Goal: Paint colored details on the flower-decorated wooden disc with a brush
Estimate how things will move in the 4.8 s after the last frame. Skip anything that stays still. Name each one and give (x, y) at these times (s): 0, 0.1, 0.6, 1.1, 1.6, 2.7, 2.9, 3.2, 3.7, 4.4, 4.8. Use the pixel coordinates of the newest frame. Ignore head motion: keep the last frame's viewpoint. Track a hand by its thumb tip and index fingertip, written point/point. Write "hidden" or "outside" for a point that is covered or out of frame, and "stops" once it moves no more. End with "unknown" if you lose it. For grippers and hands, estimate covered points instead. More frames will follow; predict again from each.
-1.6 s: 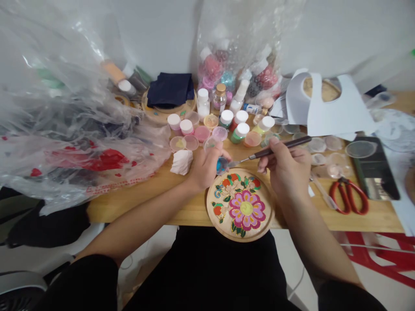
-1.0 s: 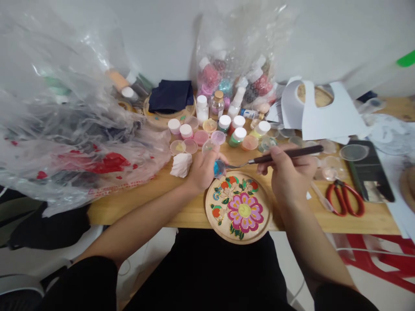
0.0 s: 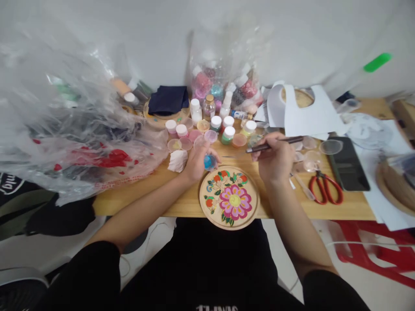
dark-handled paint spatula brush: (275, 143) (269, 143) (260, 148) (273, 165) (284, 182) (292, 208) (282, 207) (277, 219) (284, 227) (298, 230) (278, 207)
small lidded cup of blue paint: (209, 162) (209, 161) (189, 192) (174, 217) (179, 212) (200, 201) (201, 202) (203, 202) (204, 205) (207, 214) (214, 210)
left hand: (215, 135)/(215, 164) (213, 135)/(214, 163) (183, 150)/(198, 190) (167, 188)/(183, 215) (173, 182)/(188, 215) (195, 172)/(215, 192) (194, 179)/(218, 194) (198, 180)/(222, 195) (198, 187)/(224, 196) (202, 194)/(227, 204) (211, 199)/(232, 205)
right hand: (266, 133)/(263, 147) (270, 130)/(267, 141) (259, 129)/(262, 140) (278, 160)/(276, 166) (293, 179)/(290, 184) (270, 211)/(268, 203) (257, 209)/(255, 202) (245, 218)/(242, 213) (238, 220)/(235, 218) (251, 221)/(253, 219) (248, 202)/(249, 204)

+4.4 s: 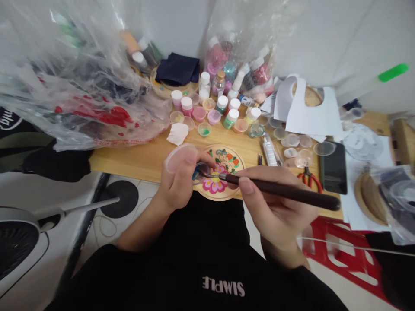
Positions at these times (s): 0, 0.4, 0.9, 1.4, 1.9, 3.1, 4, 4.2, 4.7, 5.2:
dark-handled paint spatula brush: (274, 187) (262, 174) (253, 162) (248, 160) (244, 160) (241, 150) stops
small lidded cup of blue paint: (198, 172) (205, 171) (207, 168) (197, 167) (194, 167) (174, 164) stops
left hand: (197, 146)/(217, 171) (204, 156)/(222, 173) (204, 151)/(219, 168) (190, 140)/(210, 168) (185, 140)/(207, 168) (161, 143)/(187, 167) (160, 145)/(187, 168) (162, 146)/(188, 167) (165, 146)/(188, 168) (161, 146)/(187, 168)
right hand: (236, 181)/(238, 176) (237, 168)/(237, 170) (242, 154)/(239, 162) (235, 152)/(233, 162) (231, 151)/(229, 161) (234, 141)/(236, 151) (229, 141)/(231, 152) stops

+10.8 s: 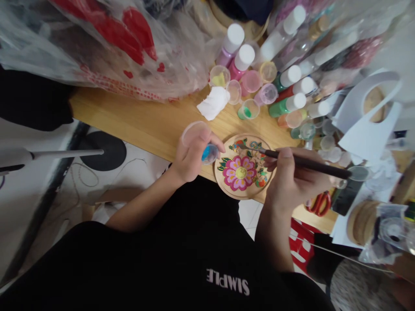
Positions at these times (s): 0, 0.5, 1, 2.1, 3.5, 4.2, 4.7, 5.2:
right hand: (285, 147)/(276, 154) (279, 147)/(273, 154) (277, 149)/(271, 155) (276, 146)/(271, 154) (286, 144)/(281, 155) (283, 151)/(278, 158) (280, 146)/(274, 155) (278, 147)/(274, 154)

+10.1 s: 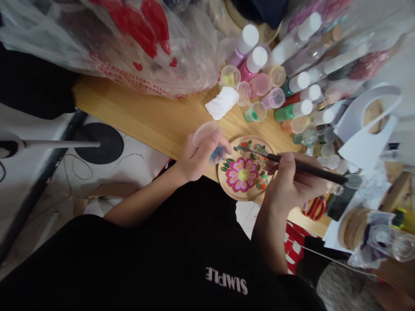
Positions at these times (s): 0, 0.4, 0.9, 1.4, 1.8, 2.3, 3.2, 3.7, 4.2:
dark-handled paint spatula brush: (298, 165) (294, 164) (294, 168) (310, 173) (315, 189) (321, 194) (300, 175) (299, 176) (293, 173)
small lidded cup of blue paint: (217, 154) (217, 153) (217, 154) (218, 154) (228, 157) (243, 158) (229, 146) (216, 143) (215, 142)
left hand: (223, 126)/(229, 159) (223, 126)/(228, 158) (225, 127)/(228, 161) (225, 126)/(227, 159) (236, 130)/(238, 161) (254, 136)/(250, 167) (242, 124)/(235, 158) (227, 116)/(223, 153) (222, 118)/(223, 153)
right hand: (285, 151)/(279, 159) (283, 151)/(276, 157) (283, 154)/(274, 161) (298, 159)/(290, 166) (304, 175)/(298, 179) (286, 170)/(286, 172) (303, 162)/(285, 170) (290, 163)/(286, 167) (283, 159)/(278, 164)

